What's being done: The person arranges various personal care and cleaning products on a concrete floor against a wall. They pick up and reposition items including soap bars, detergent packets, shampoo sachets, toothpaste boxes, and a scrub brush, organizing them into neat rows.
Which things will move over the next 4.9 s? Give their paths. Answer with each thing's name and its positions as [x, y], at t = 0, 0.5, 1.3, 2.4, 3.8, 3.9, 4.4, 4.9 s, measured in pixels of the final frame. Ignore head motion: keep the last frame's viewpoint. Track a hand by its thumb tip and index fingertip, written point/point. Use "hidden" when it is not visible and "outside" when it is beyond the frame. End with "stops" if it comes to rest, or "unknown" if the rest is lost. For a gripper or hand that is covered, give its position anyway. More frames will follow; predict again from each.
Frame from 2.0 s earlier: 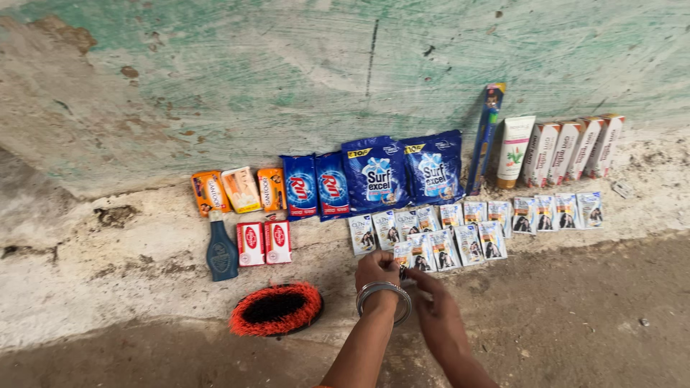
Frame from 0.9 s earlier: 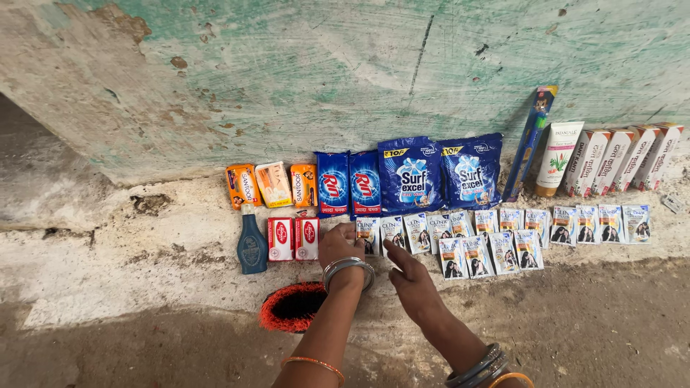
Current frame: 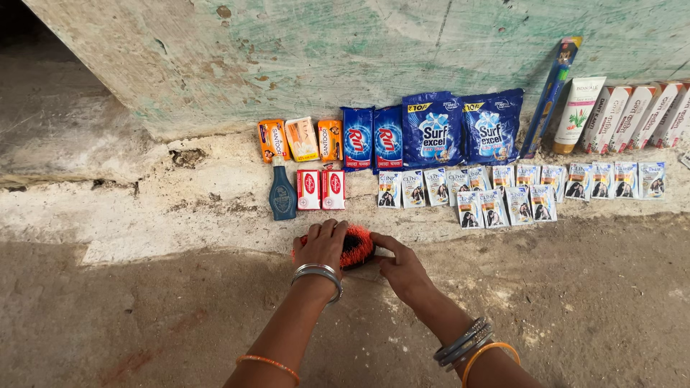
orange and black scrub brush: [336, 247] [321, 204] [235, 160] [222, 181] [240, 182] [240, 182] [245, 187] [245, 187]
left hand: [335, 274]/[344, 226] [330, 232]/[318, 181] [261, 174]/[213, 165] [288, 199]/[257, 176] [261, 212]/[229, 171] [264, 205]/[231, 171] [309, 203]/[302, 169] [314, 203]/[309, 167]
right hand: [381, 267]/[372, 236] [365, 228]/[356, 193] [301, 185]/[293, 158] [336, 212]/[328, 184] [356, 218]/[348, 189] [358, 215]/[350, 184] [373, 217]/[367, 187] [380, 219]/[373, 189]

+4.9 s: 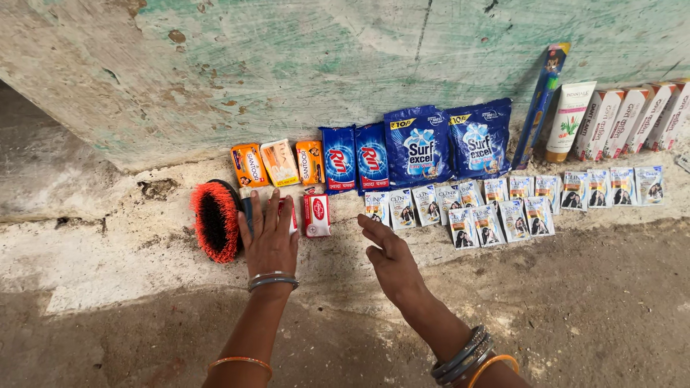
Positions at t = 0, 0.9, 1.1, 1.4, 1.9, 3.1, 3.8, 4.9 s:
white Clinic Plus shampoo sachet: [376, 208] [376, 208] [376, 208] [379, 208] [357, 214] [341, 213] stops
white Clinic Plus shampoo sachet: [463, 228] [463, 228] [463, 228] [463, 228] [463, 228] [463, 228] [468, 220] [358, 213]
left hand: [296, 234]/[289, 197] [373, 224]/[363, 190] [373, 216]/[367, 192] [376, 215]/[367, 198] [347, 211]/[343, 202] [384, 233]/[389, 199] [462, 234]/[450, 223] [344, 239]/[332, 197]
right hand: [369, 251]/[359, 218] [396, 252]/[391, 223] [396, 250]/[391, 221] [392, 249]/[384, 221] [375, 245]/[366, 219] [429, 248]/[418, 217] [479, 257]/[477, 230] [373, 234]/[364, 215]

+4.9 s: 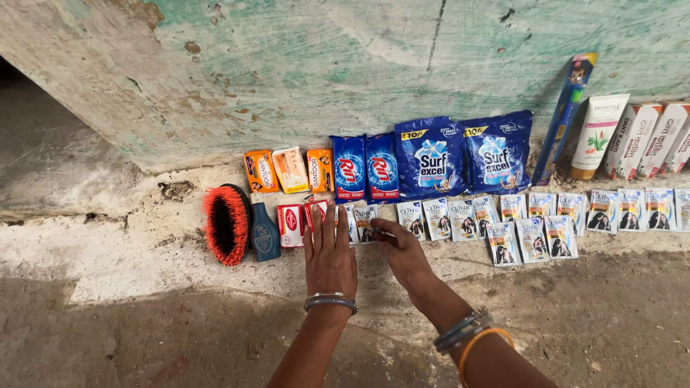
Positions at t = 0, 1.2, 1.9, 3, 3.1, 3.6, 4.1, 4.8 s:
white Clinic Plus shampoo sachet: [503, 244] [503, 244] [507, 238] [394, 221] stops
left hand: [350, 248]/[339, 205] [457, 270]/[456, 230] [489, 258]/[493, 240] [374, 252]/[387, 215] [374, 254]/[383, 214] [375, 259]/[389, 217] [384, 259]/[406, 217] [512, 254]/[513, 226]
right hand: [381, 244]/[373, 224] [494, 267]/[489, 238] [506, 275]/[506, 250] [415, 244]/[405, 221] [413, 243]/[405, 220] [407, 245]/[398, 221] [445, 251]/[433, 220] [542, 267]/[545, 237]

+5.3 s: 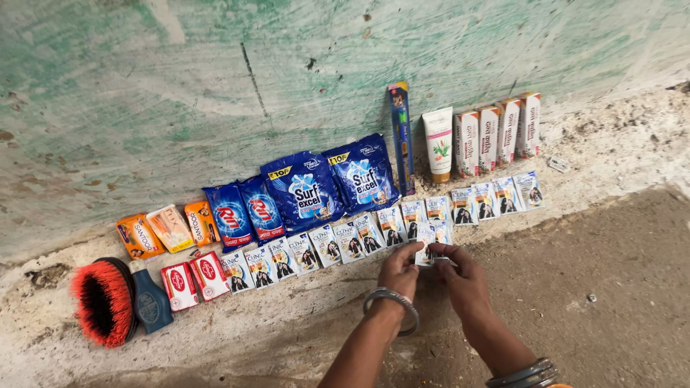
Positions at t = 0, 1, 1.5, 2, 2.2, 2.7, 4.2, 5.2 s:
white Clinic Plus shampoo sachet: [426, 245] [447, 180] [447, 179] [457, 176] [457, 176] [459, 178] [447, 177] [447, 177]
white Clinic Plus shampoo sachet: [442, 235] [442, 235] [442, 235] [442, 235] [442, 235] [442, 235] [439, 251] [480, 165]
left hand: [414, 268]/[420, 247] [412, 242]/[425, 193] [420, 239]/[429, 194] [427, 259]/[431, 221] [429, 256]/[429, 224] [443, 217]/[436, 180] [432, 265]/[431, 237] [429, 222]/[453, 172]
right hand: [442, 265]/[434, 252] [459, 201]/[452, 183] [461, 202]/[452, 178] [463, 239]/[460, 223] [456, 238]/[459, 224] [463, 208]/[465, 185] [449, 259]/[444, 245] [488, 175]/[489, 170]

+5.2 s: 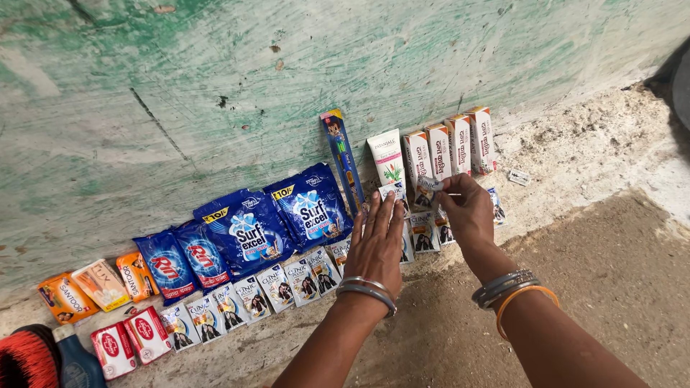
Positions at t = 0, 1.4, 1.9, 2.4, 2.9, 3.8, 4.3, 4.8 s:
white Clinic Plus shampoo sachet: [495, 206] [495, 206] [493, 209] [468, 187] [448, 186] stops
left hand: [378, 253]/[398, 198] [425, 268]/[438, 216] [427, 256]/[450, 200] [407, 256]/[426, 202] [403, 252]/[420, 198] [380, 257]/[394, 201] [332, 308]/[334, 247] [238, 344]/[239, 276]
right hand: [439, 195]/[439, 190] [439, 271]/[442, 258] [494, 217]/[514, 206] [478, 194]/[474, 190] [456, 189]/[455, 188] [446, 217]/[453, 209] [396, 265]/[401, 256] [304, 317]/[306, 303]

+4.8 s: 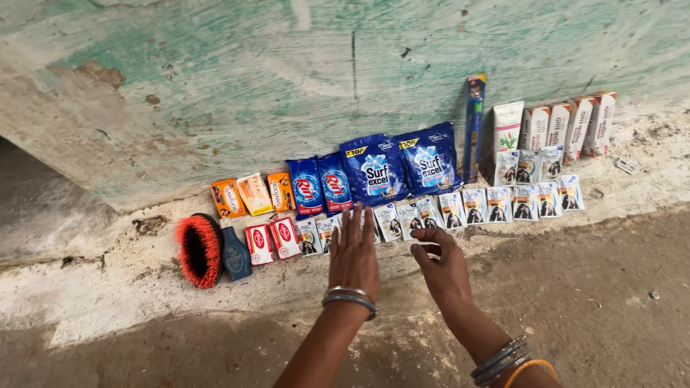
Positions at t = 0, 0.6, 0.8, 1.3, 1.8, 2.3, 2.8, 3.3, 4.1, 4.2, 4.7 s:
blue Rin detergent bar: [305, 188] [305, 188] [305, 188] [305, 188] [305, 188] [299, 189] [301, 193] [341, 186] [511, 235] [515, 239] [520, 243]
left hand: [357, 258]/[366, 205] [353, 242]/[340, 199] [359, 238]/[350, 195] [330, 241]/[317, 202] [290, 214]/[270, 186] [303, 189]/[280, 177] [302, 187]/[285, 185] [336, 170]/[318, 169] [481, 245]/[474, 210] [482, 254]/[476, 219] [491, 264]/[480, 232]
right hand: [414, 247]/[414, 238] [386, 231]/[388, 222] [392, 238]/[394, 225] [371, 234]/[373, 219] [347, 222]/[349, 207] [342, 219]/[343, 203] [355, 213]/[357, 196] [388, 216]/[396, 194] [525, 260]/[527, 219] [533, 262]/[529, 220] [539, 261]/[538, 222]

